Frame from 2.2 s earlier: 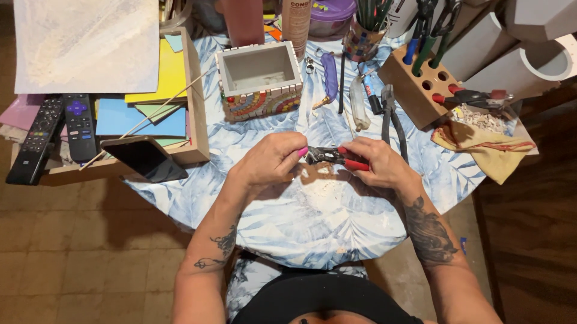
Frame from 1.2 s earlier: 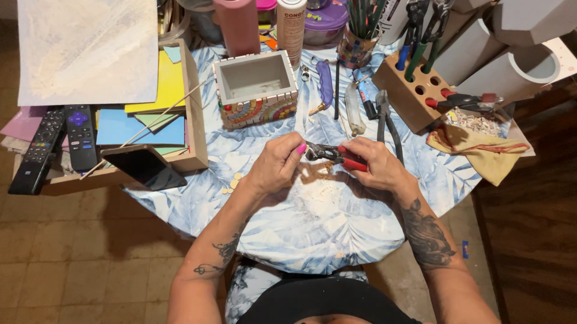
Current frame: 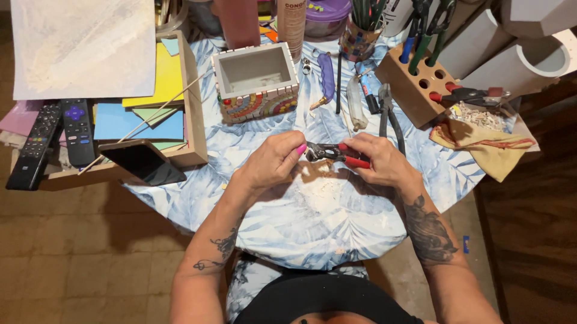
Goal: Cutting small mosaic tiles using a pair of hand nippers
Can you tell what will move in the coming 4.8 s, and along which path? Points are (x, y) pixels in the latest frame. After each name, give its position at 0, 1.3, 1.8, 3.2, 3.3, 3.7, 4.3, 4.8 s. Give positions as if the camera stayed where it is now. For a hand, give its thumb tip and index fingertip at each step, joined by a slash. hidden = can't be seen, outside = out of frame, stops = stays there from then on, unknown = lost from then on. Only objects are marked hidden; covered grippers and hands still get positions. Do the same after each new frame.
red-handled tile nippers: (338, 154) (337, 150) (336, 152) (339, 154) (339, 155) (338, 157) (363, 131) (379, 120)
small round yellow tile: (307, 148) (306, 143) (306, 145) (307, 149) (307, 150) (306, 153) (304, 139) (290, 137)
left hand: (304, 145)/(300, 154) (302, 141)/(304, 148) (302, 143)/(300, 152) (303, 145)/(302, 154) (302, 148)/(304, 153) (301, 152)/(306, 156) (301, 134)/(296, 136) (275, 138)/(290, 128)
right hand: (348, 165)/(343, 145) (348, 160)/(344, 143) (346, 165)/(340, 145) (348, 164)/(343, 148) (349, 165)/(343, 148) (351, 168)/(342, 149) (354, 149)/(356, 135) (365, 136)/(360, 133)

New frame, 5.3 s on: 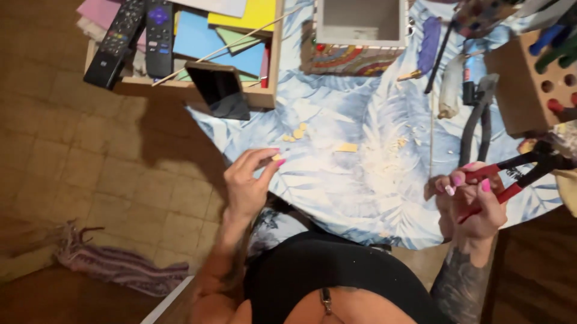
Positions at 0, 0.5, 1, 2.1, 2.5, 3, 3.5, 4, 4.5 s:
red-handled tile nippers: (516, 174) (492, 168) (488, 182) (412, 146) (411, 146) (410, 147) (418, 129) (448, 110) (464, 104)
yellow tile strip: (346, 148) (346, 148) (356, 149) (375, 144) (376, 143) (373, 144) hidden hidden hidden
left hand: (280, 158)/(276, 153) (288, 157)/(279, 161) (354, 148)/(350, 145) (377, 142)/(373, 134) (378, 142)/(373, 135) (377, 144)/(372, 137) (360, 125)/(364, 118) (373, 148)/(373, 138) (420, 106)/(429, 102)
right hand: (482, 183)/(465, 169) (454, 181)/(447, 167) (451, 186)/(445, 167) (431, 165)/(424, 142) (431, 164)/(425, 142) (430, 163)/(424, 144) (427, 147)/(431, 131) (446, 126)/(455, 110) (450, 122)/(459, 103)

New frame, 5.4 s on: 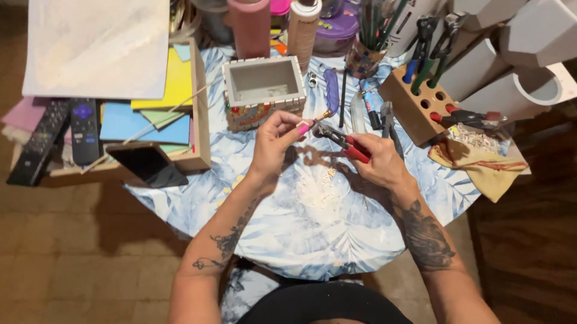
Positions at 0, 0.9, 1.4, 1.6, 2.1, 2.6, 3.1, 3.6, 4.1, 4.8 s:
small square yellow tile: (308, 125) (309, 129) (312, 130) (311, 130) (308, 131) (309, 133) (309, 138) (309, 138) stops
left hand: (307, 126)/(303, 119) (308, 130)/(305, 124) (311, 129)/(309, 124) (310, 129)/(306, 124) (311, 133)/(307, 125) (312, 135)/(310, 128) (307, 136)/(307, 130) (305, 138)/(307, 131) (309, 140)/(311, 134) (309, 139)/(306, 147)

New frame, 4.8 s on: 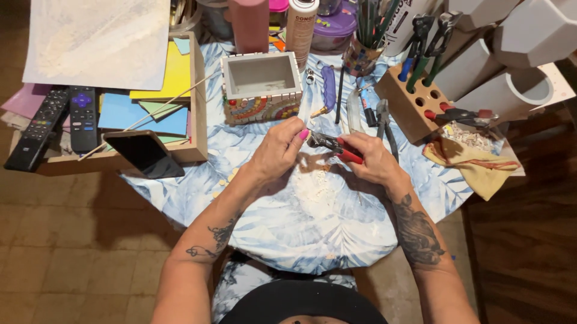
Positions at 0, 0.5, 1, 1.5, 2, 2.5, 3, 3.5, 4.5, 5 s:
left hand: (306, 131)/(303, 140) (306, 131)/(303, 141) (306, 132)/(303, 143) (306, 133)/(302, 143) (302, 131)/(299, 142) (305, 140)/(297, 148) (305, 135)/(302, 143) (303, 134)/(300, 144) (299, 141)/(297, 148) (302, 141)/(301, 146)

